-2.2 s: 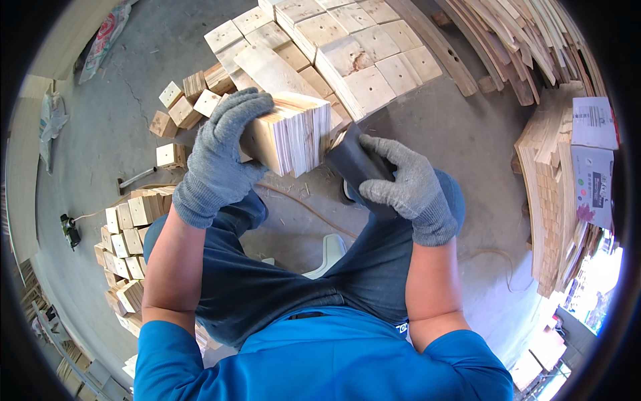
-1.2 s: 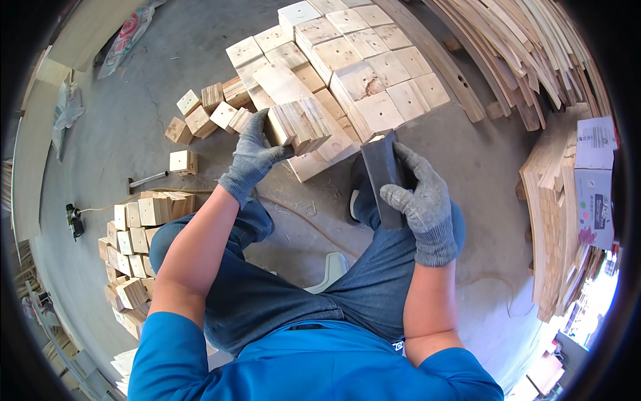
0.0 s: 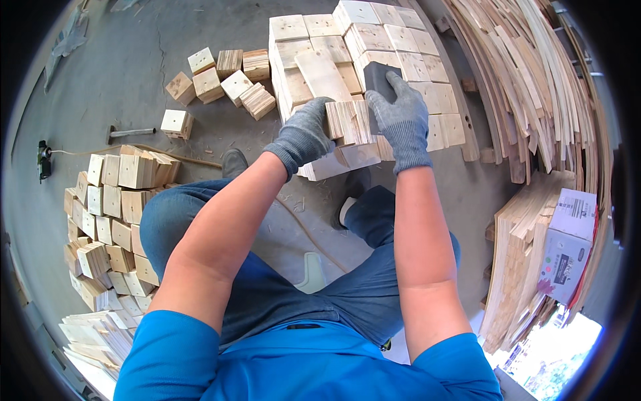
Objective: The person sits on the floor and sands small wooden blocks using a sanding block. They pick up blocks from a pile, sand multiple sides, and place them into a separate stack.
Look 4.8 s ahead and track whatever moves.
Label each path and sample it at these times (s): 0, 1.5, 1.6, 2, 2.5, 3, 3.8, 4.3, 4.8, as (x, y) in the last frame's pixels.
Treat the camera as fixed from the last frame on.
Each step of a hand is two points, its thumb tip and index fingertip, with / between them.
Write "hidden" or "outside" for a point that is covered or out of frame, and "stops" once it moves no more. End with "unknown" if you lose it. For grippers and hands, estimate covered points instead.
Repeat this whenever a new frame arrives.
dark sanding block: (384, 96) (374, 100) (371, 86) (377, 170) (376, 87) (372, 142) (353, 133) (358, 142) (366, 85)
right hand: (372, 96)/(392, 79) (362, 104)/(378, 82) (361, 87)/(377, 69) (362, 174)/(383, 145) (364, 87)/(379, 72) (358, 147)/(376, 119) (339, 141)/(358, 111) (344, 151)/(362, 120) (352, 90)/(369, 67)

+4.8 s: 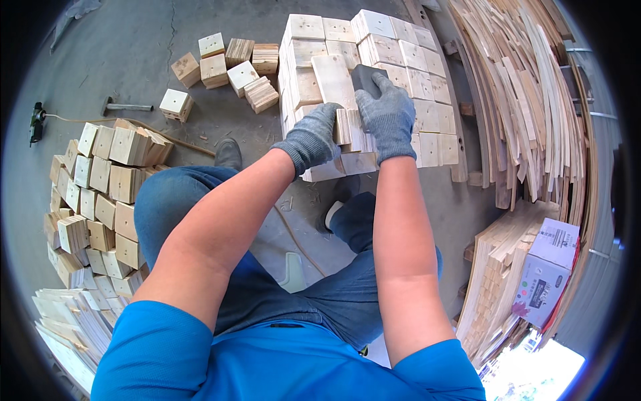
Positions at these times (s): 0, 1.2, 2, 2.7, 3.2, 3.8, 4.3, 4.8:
dark sanding block: (373, 94) (377, 172) (416, 131) (420, 159) (399, 152) (389, 154) (403, 175) (390, 113)
left hand: (338, 143)/(340, 112) (339, 147)/(339, 114) (336, 143)/(338, 113) (334, 131)/(360, 107) (324, 144)/(357, 124) (329, 161)/(325, 100) (345, 161)/(338, 106) (346, 158)/(340, 110)
right hand: (359, 97)/(377, 78) (362, 174)/(384, 150) (406, 130)/(427, 112) (413, 160)/(434, 144) (390, 158)/(410, 137) (378, 161)/(397, 139) (388, 177)/(413, 157) (376, 117)/(396, 98)

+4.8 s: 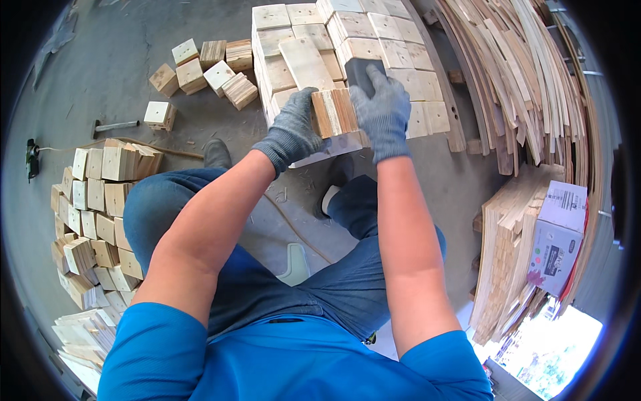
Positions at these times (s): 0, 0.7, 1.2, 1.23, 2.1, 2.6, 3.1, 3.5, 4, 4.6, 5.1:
dark sanding block: (368, 87) (360, 101) (363, 155) (362, 156) (355, 148) (351, 93) (353, 116) (353, 129) (344, 84) (358, 144) (348, 108)
right hand: (353, 93)/(372, 71) (348, 107)/(365, 82) (346, 157)/(365, 129) (346, 160)/(365, 133) (336, 155)/(357, 128) (335, 102)/(352, 77) (336, 125)/(354, 99) (337, 136)/(354, 109) (330, 95)/(345, 68) (340, 151)/(359, 122) (333, 117)/(352, 89)

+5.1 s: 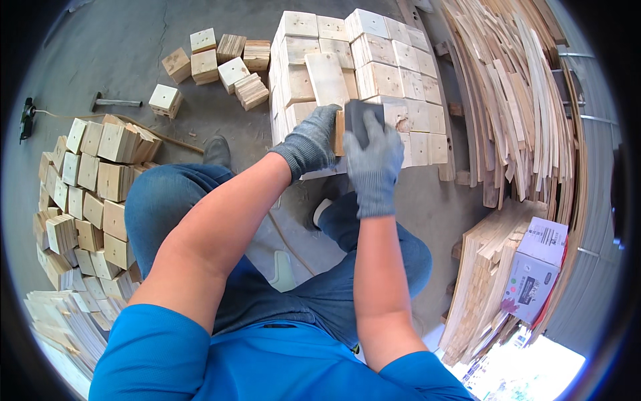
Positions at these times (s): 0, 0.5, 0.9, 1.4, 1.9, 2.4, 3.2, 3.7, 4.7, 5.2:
layered wooden block: (345, 131) (349, 133) (354, 132) (355, 133) (360, 134) (358, 134) (351, 131) (364, 133) (349, 121) (347, 114)
dark sanding block: (365, 131) (375, 125) (377, 154) (381, 110) (368, 182) (391, 114) (416, 163) (423, 165) (388, 154) (391, 173)
left hand: (342, 159)/(339, 109) (340, 157)/(339, 110) (342, 160)/(340, 111) (341, 160)/(340, 108) (341, 160)/(340, 110) (341, 161)/(341, 110) (338, 159)/(333, 102) (334, 156)/(361, 117) (336, 147)/(335, 93) (336, 141)/(326, 88)
right hand: (350, 138)/(371, 114) (360, 129)/(380, 109) (362, 158)/(384, 135) (367, 114)/(387, 97) (352, 185)/(375, 160) (378, 117)/(397, 100) (407, 163)/(427, 149) (415, 164)/(436, 150) (373, 165)/(394, 140) (380, 176)/(399, 155)

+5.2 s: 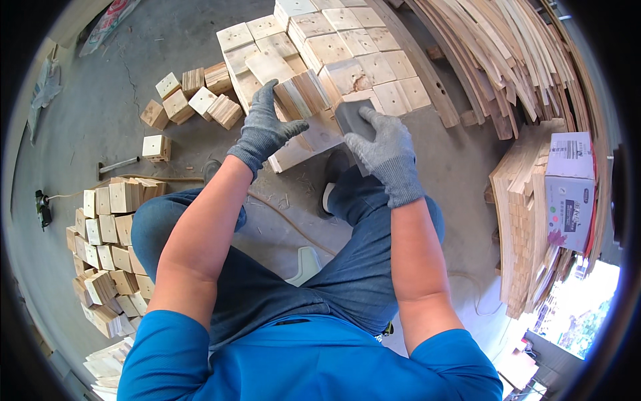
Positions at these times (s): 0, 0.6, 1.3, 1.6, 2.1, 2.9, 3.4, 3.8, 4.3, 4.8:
dark sanding block: (361, 132) (335, 112) (338, 107) (338, 104) (345, 99) (365, 99) (362, 131) (350, 119) (348, 114) (360, 123)
right hand: (349, 139)/(362, 112) (325, 128)/(342, 94) (329, 121)/(345, 88) (329, 118)/(345, 86) (333, 115)/(350, 82) (351, 115)/(365, 84) (355, 145)/(364, 114) (344, 136)/(354, 107) (341, 133)/(353, 103) (354, 138)/(365, 109)

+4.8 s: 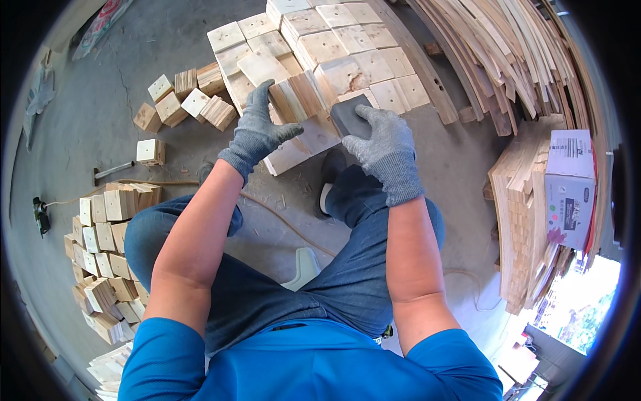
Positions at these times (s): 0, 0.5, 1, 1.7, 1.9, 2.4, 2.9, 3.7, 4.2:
layered wooden block: (296, 98) (306, 111) (300, 99) (304, 105) (309, 104) (309, 104) (315, 102) stops
dark sanding block: (357, 124) (364, 122) (369, 118) (329, 113) (343, 100) (322, 115) (334, 134) (340, 120) (336, 74)
left hand: (300, 126)/(271, 84) (303, 135)/(281, 92) (301, 129)/(288, 93) (310, 131)/(289, 96) (310, 132)/(291, 96) (306, 131)/(291, 98) (310, 132)/(293, 97) stops
right hand: (350, 140)/(361, 110) (356, 137)/(369, 107) (360, 132)/(375, 103) (322, 131)/(335, 97) (332, 107)/(349, 81) (314, 131)/(326, 97) (320, 144)/(336, 109) (326, 129)/(343, 95) (324, 85)/(340, 60)

